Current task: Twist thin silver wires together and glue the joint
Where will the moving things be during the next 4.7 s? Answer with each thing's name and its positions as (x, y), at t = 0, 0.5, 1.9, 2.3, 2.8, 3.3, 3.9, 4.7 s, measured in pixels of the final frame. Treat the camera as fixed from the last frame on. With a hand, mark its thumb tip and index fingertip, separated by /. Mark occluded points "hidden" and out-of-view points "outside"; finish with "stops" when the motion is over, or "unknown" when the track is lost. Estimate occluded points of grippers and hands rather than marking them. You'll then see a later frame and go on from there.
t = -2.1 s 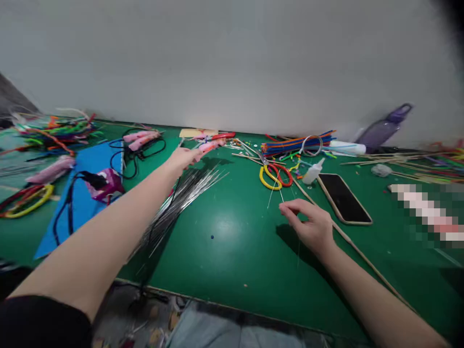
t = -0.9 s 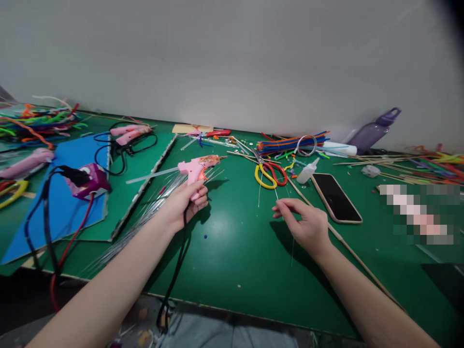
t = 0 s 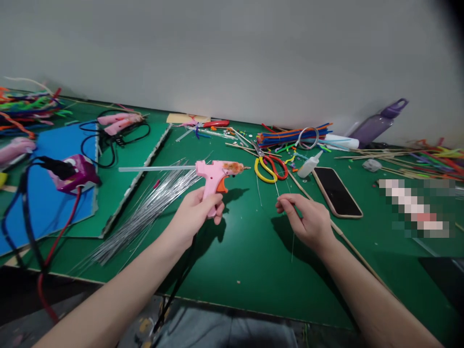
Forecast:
pink hot glue gun: (214, 176) (217, 182) (224, 192) stops
left hand: (223, 198)/(221, 202) (224, 205)/(225, 203) (235, 211)/(234, 208) (230, 213)/(233, 213) (234, 200)/(234, 215) (233, 200)/(231, 217) stops

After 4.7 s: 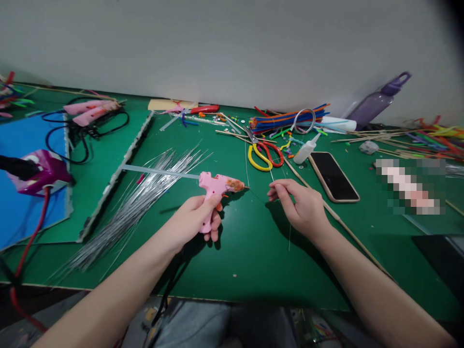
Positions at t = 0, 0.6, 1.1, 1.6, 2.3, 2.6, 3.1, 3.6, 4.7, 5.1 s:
pink hot glue gun: (215, 188) (215, 188) (216, 188) (216, 188) (212, 185) (208, 181) (195, 163) (191, 146) (190, 140) (190, 140)
left hand: (224, 195)/(220, 211) (223, 196)/(221, 211) (222, 196)/(222, 212) (222, 197)/(221, 213) (220, 193)/(220, 208) (216, 187)/(220, 201) (211, 184)/(204, 185) (198, 156)/(191, 157) (225, 146)/(223, 146) (258, 153)/(262, 154)

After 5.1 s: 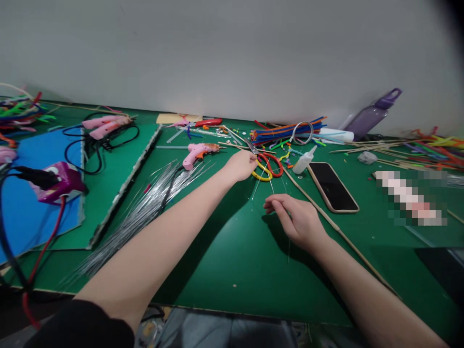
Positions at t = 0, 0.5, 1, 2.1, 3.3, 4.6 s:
left hand: (258, 165)/(262, 165) (266, 166)/(267, 166) (240, 166)/(241, 167) (233, 184)/(230, 187) stops
right hand: (274, 206)/(265, 203) (272, 210)/(264, 207) (278, 199)/(272, 199) (303, 176)/(302, 174) (283, 169)/(280, 168) (277, 195)/(280, 200)

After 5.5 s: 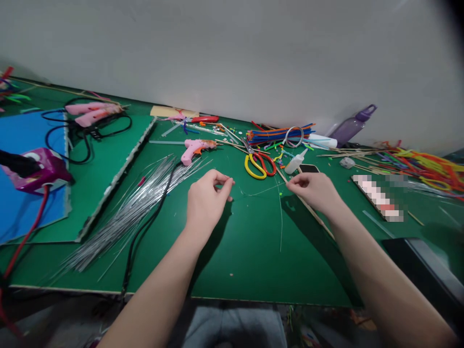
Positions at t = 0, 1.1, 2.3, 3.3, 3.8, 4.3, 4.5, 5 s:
bent thin silver wire piece: (265, 189) (262, 192) (253, 195) stops
right hand: (289, 186)/(289, 190) (285, 186)/(292, 194) (272, 199)/(275, 207) (268, 202)/(273, 209) (268, 203)/(273, 210) (270, 204)/(273, 211) (270, 206)/(273, 211) (268, 208)/(273, 214)

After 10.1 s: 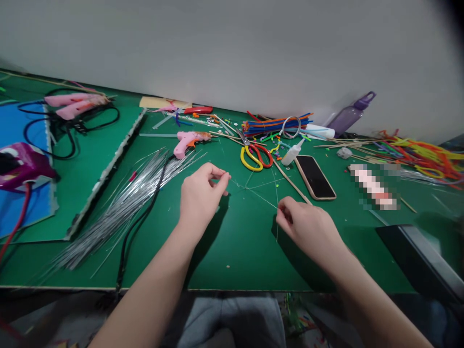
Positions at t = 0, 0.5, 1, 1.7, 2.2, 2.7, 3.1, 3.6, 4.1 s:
right hand: (282, 211)/(284, 213) (273, 194)/(270, 192) (256, 187)/(252, 185) (254, 163)/(252, 166) (236, 148)/(242, 158) (242, 158)/(245, 159) (243, 163)/(247, 165) (254, 178)/(255, 178) (257, 181)/(257, 184)

